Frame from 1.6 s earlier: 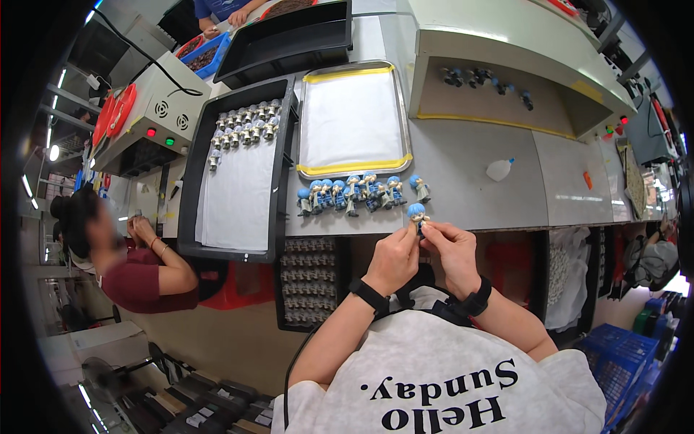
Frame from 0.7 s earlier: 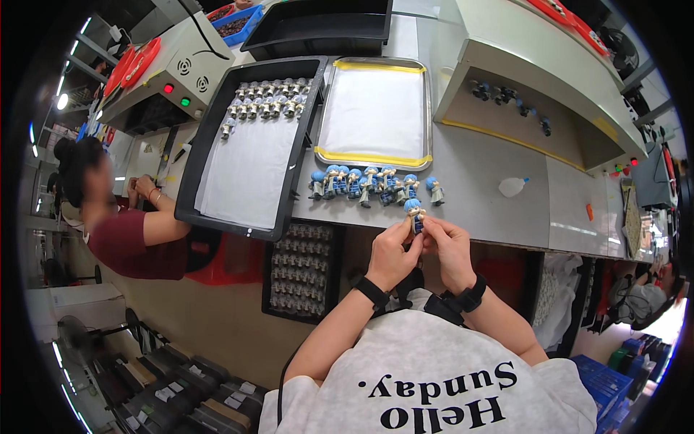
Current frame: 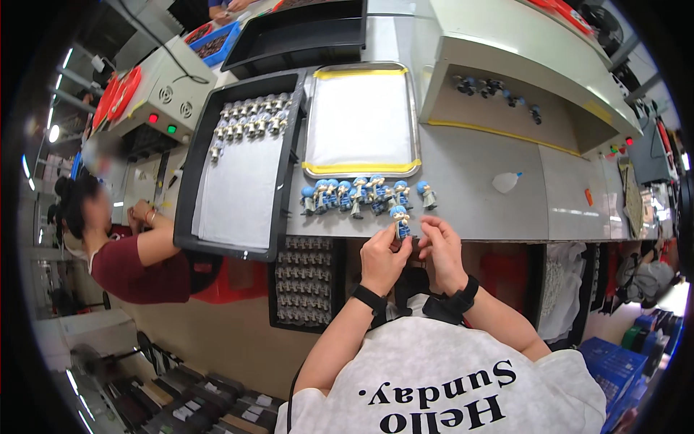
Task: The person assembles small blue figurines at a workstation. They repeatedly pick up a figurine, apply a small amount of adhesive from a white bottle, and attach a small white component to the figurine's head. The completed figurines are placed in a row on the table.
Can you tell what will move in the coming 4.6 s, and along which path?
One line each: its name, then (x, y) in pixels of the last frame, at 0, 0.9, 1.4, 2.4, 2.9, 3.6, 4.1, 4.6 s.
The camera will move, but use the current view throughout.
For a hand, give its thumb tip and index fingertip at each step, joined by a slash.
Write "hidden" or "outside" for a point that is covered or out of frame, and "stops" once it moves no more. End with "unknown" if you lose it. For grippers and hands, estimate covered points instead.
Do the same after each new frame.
blue-haired figurine: (401, 221) (422, 207) (419, 213) (417, 216) (415, 215) (416, 213) (417, 213) (426, 198)
left hand: (410, 238)/(402, 224) (418, 226)/(415, 207) (411, 227)/(414, 214) (416, 231)/(416, 217) (413, 231)/(411, 217) (417, 225)/(413, 218) (418, 226)/(415, 219) (425, 209)/(420, 201)
right hand: (423, 225)/(419, 220) (423, 222)/(425, 208) (421, 227)/(421, 214) (420, 228)/(420, 216) (419, 229)/(419, 217) (420, 229)/(420, 216) (421, 230)/(421, 217) (428, 213)/(428, 201)

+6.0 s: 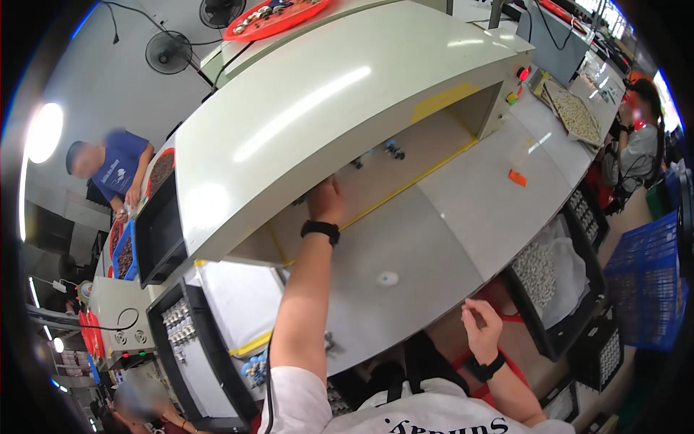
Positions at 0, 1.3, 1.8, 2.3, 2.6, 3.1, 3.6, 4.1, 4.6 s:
blue-haired figurine: hidden (348, 351) (350, 366) stops
white glue bottle with blue tip: (387, 279) (387, 279) (387, 279) (387, 279) (394, 267) (363, 334) (358, 353) (355, 354) (354, 359)
left hand: (336, 180)/(332, 170) (350, 370)/(340, 350) (345, 378)/(346, 366) (337, 371)/(335, 364) stops
right hand: (466, 313)/(467, 303) (353, 367)/(350, 333) (355, 377)/(350, 348) (399, 304)/(419, 278) (397, 274)/(403, 247) (381, 332)/(363, 318) (383, 341)/(360, 336) (384, 340)/(360, 340) (389, 342)/(361, 346)

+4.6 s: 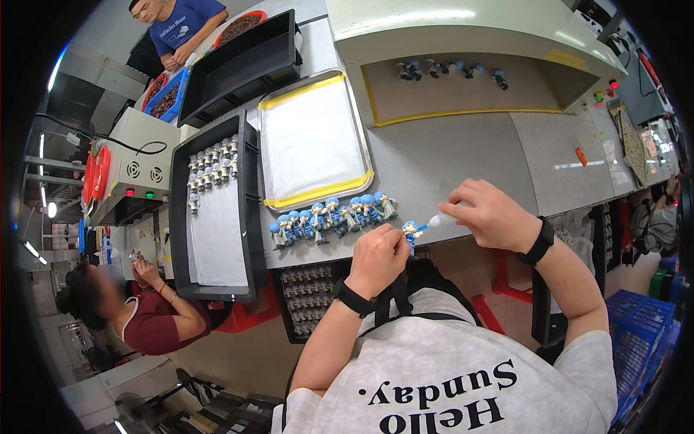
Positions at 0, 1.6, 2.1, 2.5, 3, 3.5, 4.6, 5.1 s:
blue-haired figurine: (411, 235) (405, 218) (407, 218) (413, 223) stops
white glue bottle with blue tip: (442, 219) (472, 163) stops
left hand: (402, 239)/(403, 237) (395, 230)/(397, 222) (401, 234)/(400, 222) (407, 238)/(409, 225) (412, 241)/(413, 227) (411, 240)/(412, 227) (412, 246)/(413, 226) (414, 248)/(414, 226)
right hand: (469, 221)/(447, 211) (452, 208)/(458, 202) (411, 234)/(414, 228) (418, 233)/(421, 228) (421, 233)/(423, 227) (419, 232)/(422, 226) (424, 236)/(427, 230) (425, 233)/(427, 229)

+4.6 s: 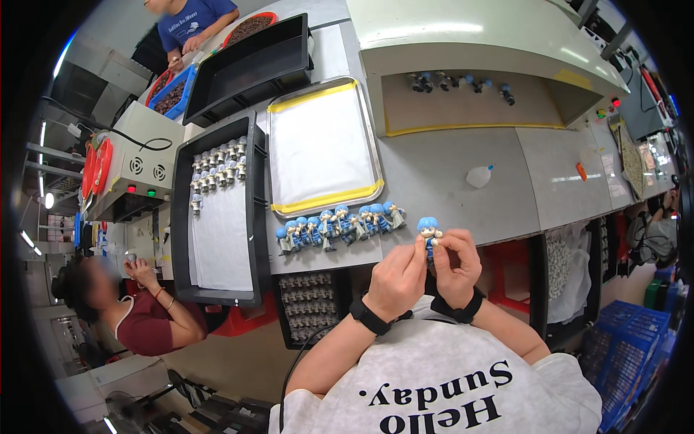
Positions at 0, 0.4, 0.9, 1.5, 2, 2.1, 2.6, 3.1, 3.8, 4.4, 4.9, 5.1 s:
blue-haired figurine: (428, 234) (427, 234) (421, 232) (414, 217) stops
blue-haired figurine: (447, 80) (447, 80) (447, 80) (447, 80) (447, 80) (447, 80) (450, 122) (451, 190) (414, 243) (424, 244) (427, 245) (429, 248)
left hand: (422, 256)/(425, 236) (424, 257)/(425, 236) (421, 254)/(421, 234) (416, 230)/(413, 216) (418, 182)/(414, 186) (433, 151)/(430, 142) (440, 90)/(431, 76) (444, 209)/(435, 190) (407, 256)/(408, 246) (411, 252)/(412, 245) (414, 251)/(416, 243) (415, 252)/(417, 246)
right hand: (434, 246)/(438, 241) (435, 243)/(437, 239) (430, 239)/(430, 235) (423, 226)/(423, 218) (429, 228)/(430, 218) (452, 235)/(453, 225) (530, 272)/(532, 266) (462, 233)/(460, 215) (414, 263)/(416, 243) (443, 240)/(451, 225) (468, 180)/(478, 168) (467, 195)/(471, 178)

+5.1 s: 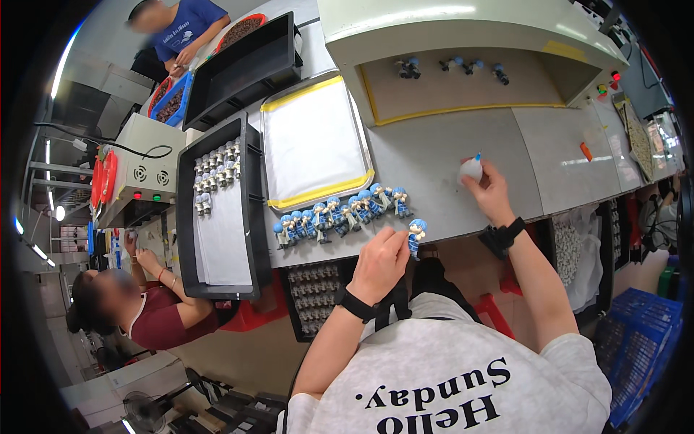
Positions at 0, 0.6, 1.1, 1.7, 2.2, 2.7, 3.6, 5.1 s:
blue-haired figurine: (416, 237) (412, 237) (411, 237) (412, 235) (409, 227) (411, 217) stops
white glue bottle with blue tip: (472, 169) (451, 230) (445, 229) (441, 228) (470, 185) (490, 154) stops
left hand: (406, 241)/(408, 235) (403, 244)/(403, 241) (403, 243)/(402, 242) (406, 243)/(403, 243) (401, 237)/(401, 234) (398, 228)/(400, 220) (404, 235)/(404, 220) (407, 242)/(407, 221)
right hand: (462, 180)/(466, 163) (464, 235)/(448, 216) (462, 232)/(445, 217) (465, 230)/(446, 220) (471, 194)/(471, 177) (487, 160)/(501, 146) (418, 237)/(417, 226) (417, 235)/(416, 225)

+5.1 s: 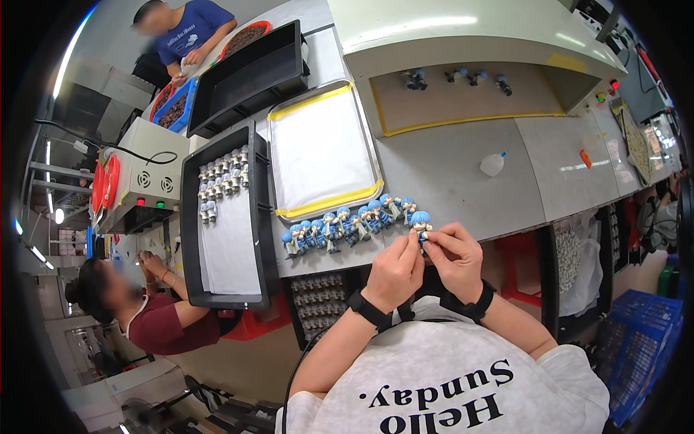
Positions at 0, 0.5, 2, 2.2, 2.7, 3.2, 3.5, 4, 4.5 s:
blue-haired figurine: (421, 227) (424, 225) (417, 201) stops
blue-haired figurine: (411, 79) (411, 79) hidden hidden (431, 193) (412, 225) (418, 227) (423, 228) (423, 231)
white glue bottle with blue tip: (492, 164) (492, 164) (492, 164) (492, 164) (492, 164) (492, 164) (492, 164) (494, 166) (469, 198)
left hand: (418, 251)/(418, 230) (423, 244)/(423, 229) (408, 85)/(399, 78) (400, 90)/(391, 87) (424, 214)/(421, 202) (405, 238)/(406, 226) (406, 233)/(408, 226) (410, 236)/(411, 230) (412, 239)/(414, 237)
right hand: (428, 244)/(426, 234) (429, 238)/(427, 229) (493, 255)/(495, 247) (501, 246)/(501, 239) (433, 210)/(434, 187) (416, 237)/(420, 209) (416, 238)/(425, 213) (490, 170)/(514, 155) (470, 210)/(464, 188)

